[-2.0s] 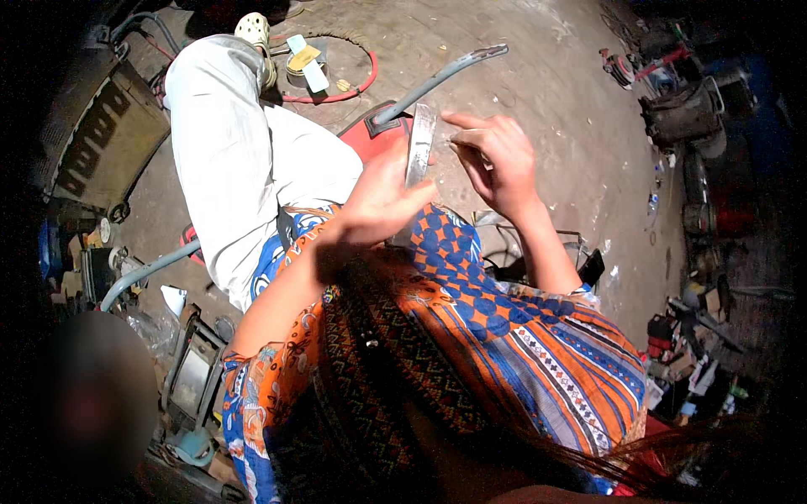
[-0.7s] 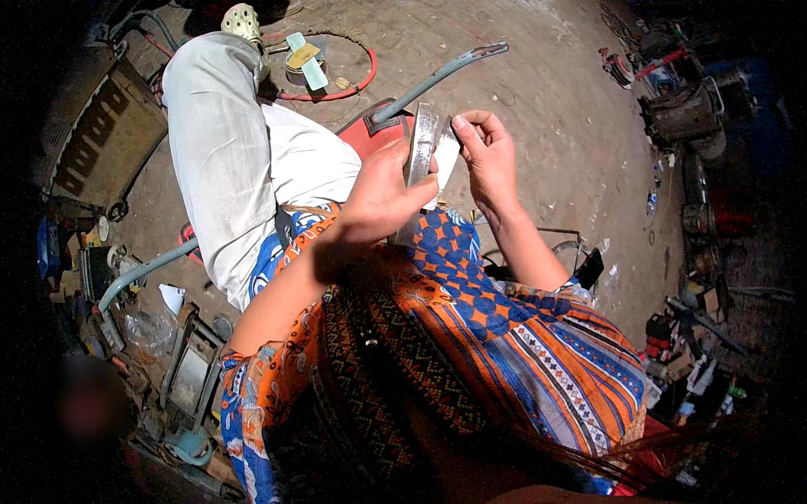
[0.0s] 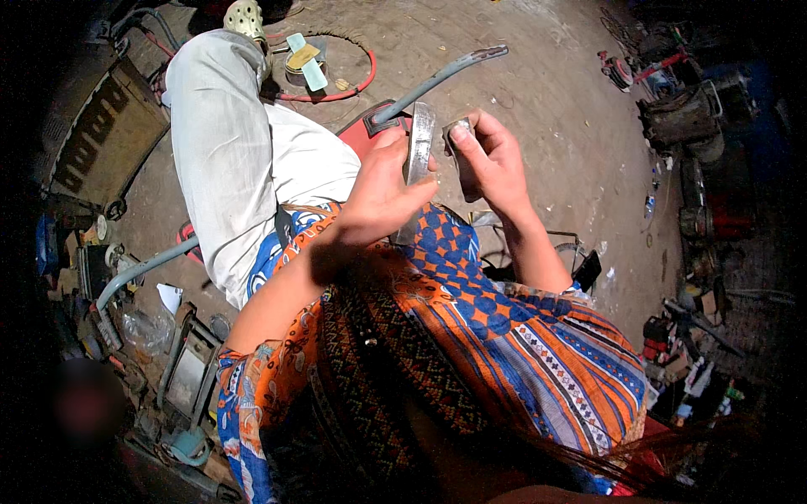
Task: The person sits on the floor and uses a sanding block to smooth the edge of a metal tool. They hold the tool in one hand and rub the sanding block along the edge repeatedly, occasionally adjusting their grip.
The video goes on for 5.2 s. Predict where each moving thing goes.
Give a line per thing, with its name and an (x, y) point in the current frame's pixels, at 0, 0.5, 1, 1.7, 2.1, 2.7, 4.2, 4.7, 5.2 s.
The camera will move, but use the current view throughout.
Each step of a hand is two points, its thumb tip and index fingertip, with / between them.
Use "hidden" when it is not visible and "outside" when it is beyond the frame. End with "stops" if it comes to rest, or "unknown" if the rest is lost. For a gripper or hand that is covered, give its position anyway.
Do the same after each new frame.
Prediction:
steel body hammer: (419, 159) (425, 162) (430, 168) (427, 167) (428, 168) (430, 170) (431, 173) stops
folded sandpaper sheet: (463, 157) (460, 155) (468, 165) (451, 165) (451, 169) (447, 175) (449, 183) (445, 187) (452, 181)
left hand: (427, 179)/(428, 161) (434, 185)/(442, 137) (443, 191)/(442, 162) (441, 188)/(437, 159) (443, 191)/(439, 166) (443, 193)/(440, 163) (444, 201)/(436, 171) stops
right hand: (451, 129)/(448, 135) (434, 142)/(453, 147) (441, 153)/(467, 156) (457, 174)/(456, 161) (455, 176)/(449, 159) (456, 180)/(451, 164) (456, 190)/(452, 174) stops

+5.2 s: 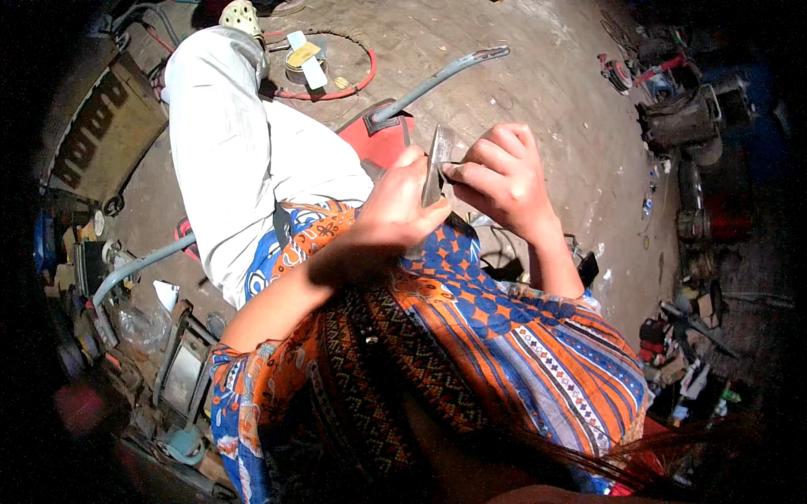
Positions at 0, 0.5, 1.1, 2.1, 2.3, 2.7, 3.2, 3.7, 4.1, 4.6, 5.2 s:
steel body hammer: (434, 175) (430, 173) (433, 173) (429, 172) (429, 174) (431, 174) (429, 172) (422, 170) (386, 152) (403, 161) (404, 163)
folded sandpaper sheet: (453, 180) (448, 181) (444, 182) (443, 175) (450, 177) (446, 176) (472, 155) (454, 154) (432, 159) (439, 143) (445, 135)
left hand: (446, 202)/(441, 174) (441, 199)/(441, 171) (445, 203)/(441, 173) (442, 194)/(445, 164) (442, 198)/(445, 167) (444, 199)/(438, 171) (435, 196)/(435, 173) (432, 192)/(436, 169) (406, 160)/(406, 140) (420, 174)/(417, 150) (419, 179)/(416, 161)
right hand: (459, 188)/(459, 172) (460, 189)/(460, 174) (457, 189)/(457, 175) (455, 180)/(455, 168) (458, 185)/(460, 170) (455, 183)/(459, 171) (465, 164)/(466, 151) (442, 176)/(451, 160) (437, 184)/(435, 161) (445, 157)/(444, 145) (436, 147)/(435, 131)

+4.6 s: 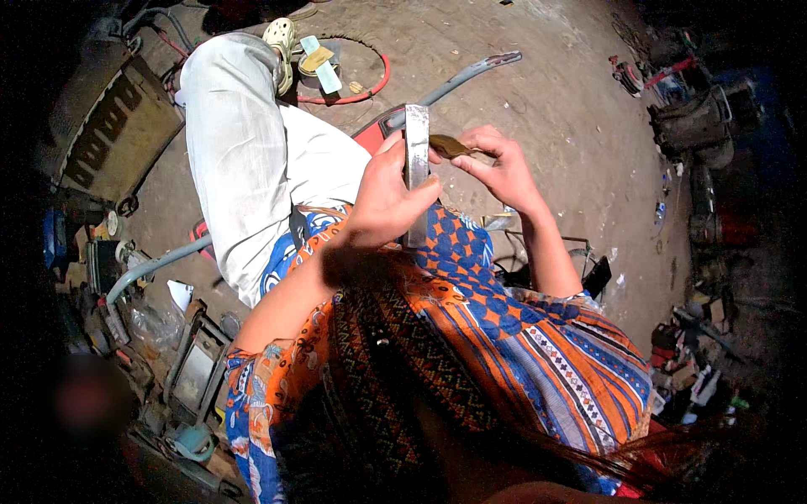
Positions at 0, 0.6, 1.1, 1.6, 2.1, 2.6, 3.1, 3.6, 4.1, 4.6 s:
steel body hammer: (417, 166) (418, 168) (420, 169) (432, 177) (434, 177) (436, 179) (435, 178) (434, 180) stops
folded sandpaper sheet: (453, 149) (459, 141) (456, 136) (459, 150) (462, 148) (478, 148) (462, 186) (454, 187) (463, 185) (462, 189)
left hand: (434, 179)/(432, 156) (434, 185)/(431, 166) (439, 185)/(437, 173) (448, 198)/(442, 185) (448, 198)/(444, 183) (449, 198)/(446, 184) (453, 200)/(456, 175) stops
right hand: (459, 162)/(458, 151) (450, 153)/(449, 137) (456, 146)/(475, 85) (455, 123)/(442, 124) (460, 117)/(447, 120) (464, 136)/(459, 130) (465, 185)/(454, 170) (463, 186)/(451, 169) (464, 182)/(453, 168) (467, 187)/(456, 171)

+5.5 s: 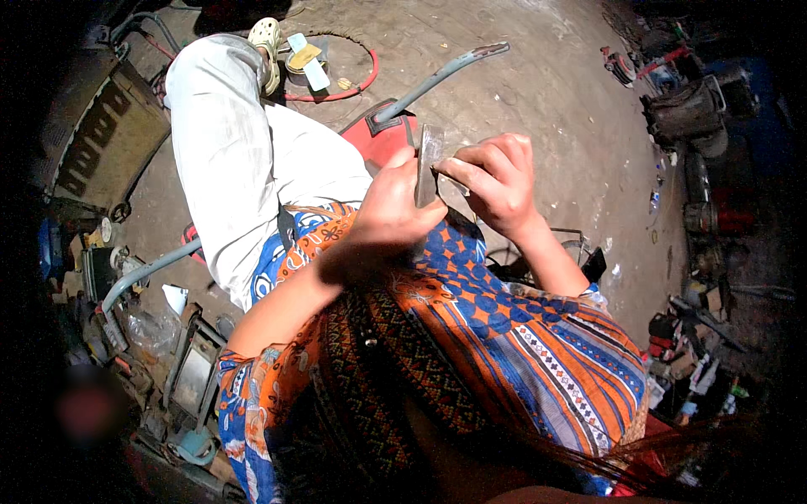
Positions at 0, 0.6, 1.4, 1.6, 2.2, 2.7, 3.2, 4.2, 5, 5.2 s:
steel body hammer: (426, 179) (427, 179) (426, 179) (428, 178) (429, 180) (428, 179) (429, 181) (425, 177) (410, 138) (402, 121)
folded sandpaper sheet: (453, 184) (452, 185) (448, 188) (456, 183) (458, 182) (455, 184) (451, 187) (450, 184) (475, 146) (464, 150)
left hand: (440, 198)/(445, 171) (444, 198)/(448, 170) (445, 196)/(453, 166) (440, 198)/(447, 168) (443, 198)/(443, 173) (443, 197)/(446, 173) (442, 200)/(446, 176) (441, 193)/(444, 162) (427, 102)/(422, 121) (411, 73)/(412, 104)
right hand: (458, 181)/(445, 164) (459, 183)/(446, 165) (457, 184)/(443, 166) (462, 181)/(448, 164) (464, 180)/(449, 164) (458, 184)/(444, 168) (461, 178)/(446, 163) (458, 173)/(445, 161) (474, 117)/(467, 110) (461, 123)/(451, 116)

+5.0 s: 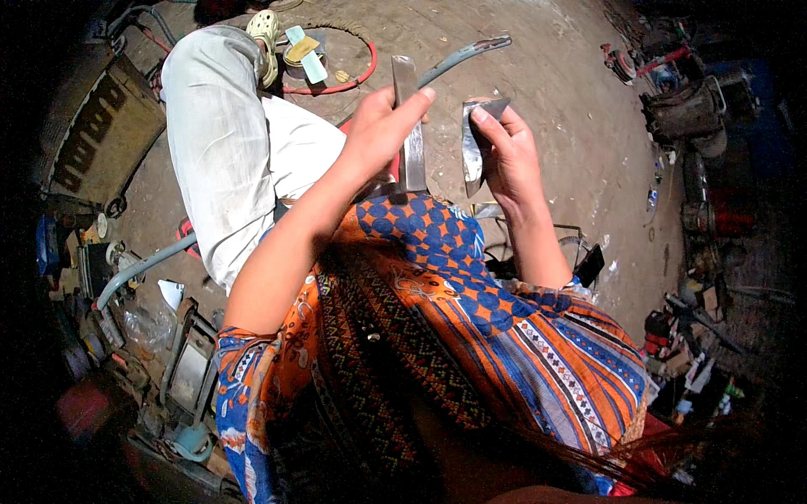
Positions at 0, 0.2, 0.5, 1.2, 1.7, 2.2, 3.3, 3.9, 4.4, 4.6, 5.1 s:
steel body hammer: (411, 131) (403, 113) (411, 116) (338, 111) (285, 127) (278, 126) (280, 118) (284, 116) (283, 121) (293, 126) (288, 128)
folded sandpaper sheet: (477, 140) (466, 143) (453, 147) (435, 153) (431, 147) (420, 142) (308, 125) (318, 122) (330, 134) (418, 108) (483, 214)
left hand: (429, 95)/(424, 114) (414, 65)/(414, 97) (424, 71)/(423, 106) (339, 63)/(342, 99) (261, 83)/(274, 119) (263, 86)/(275, 114) (269, 86)/(297, 83) (271, 86)/(294, 83) (267, 89)/(284, 98) (266, 90)/(277, 110) (263, 90)/(274, 109)
right hand: (476, 111)/(469, 103) (463, 116)/(453, 109) (450, 122)/(440, 117) (424, 125)/(412, 121) (423, 116)/(409, 117) (415, 106)/(403, 110) (280, 113)/(295, 102) (291, 98)/(305, 91) (307, 108)/(320, 99) (408, 75)/(412, 75) (472, 226)/(471, 209)

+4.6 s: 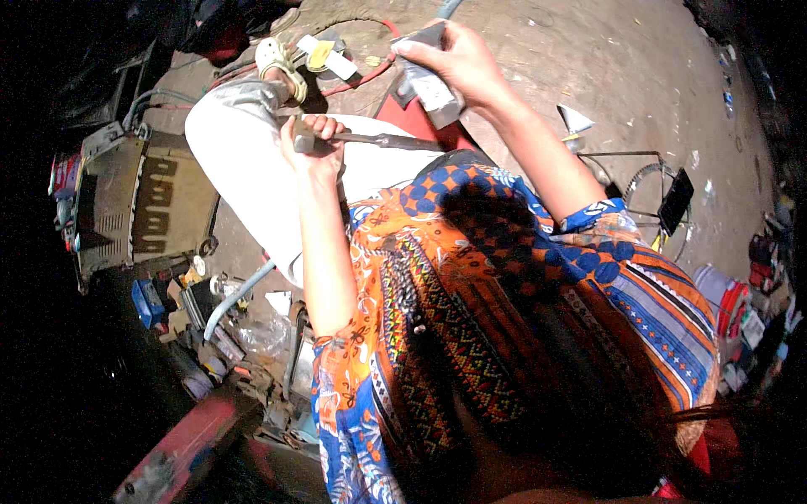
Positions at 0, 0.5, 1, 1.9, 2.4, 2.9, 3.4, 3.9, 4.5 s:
steel body hammer: (327, 136) (323, 139) (323, 137) (335, 112) (331, 109) stops
folded sandpaper sheet: (427, 78) (535, 166) (529, 198) (338, 110) (334, 110) (329, 124) (329, 125) (331, 116) (334, 122)
left hand: (287, 117)/(305, 129) (285, 117)/(302, 129) (286, 117)/(301, 133) (299, 104)/(324, 98) (299, 103)/(328, 86) stops
right hand: (398, 52)/(407, 48) (524, 183)/(522, 163) (547, 210)/(498, 216) (304, 101)/(320, 95) (309, 114)/(324, 107) (307, 130)/(323, 119) stops

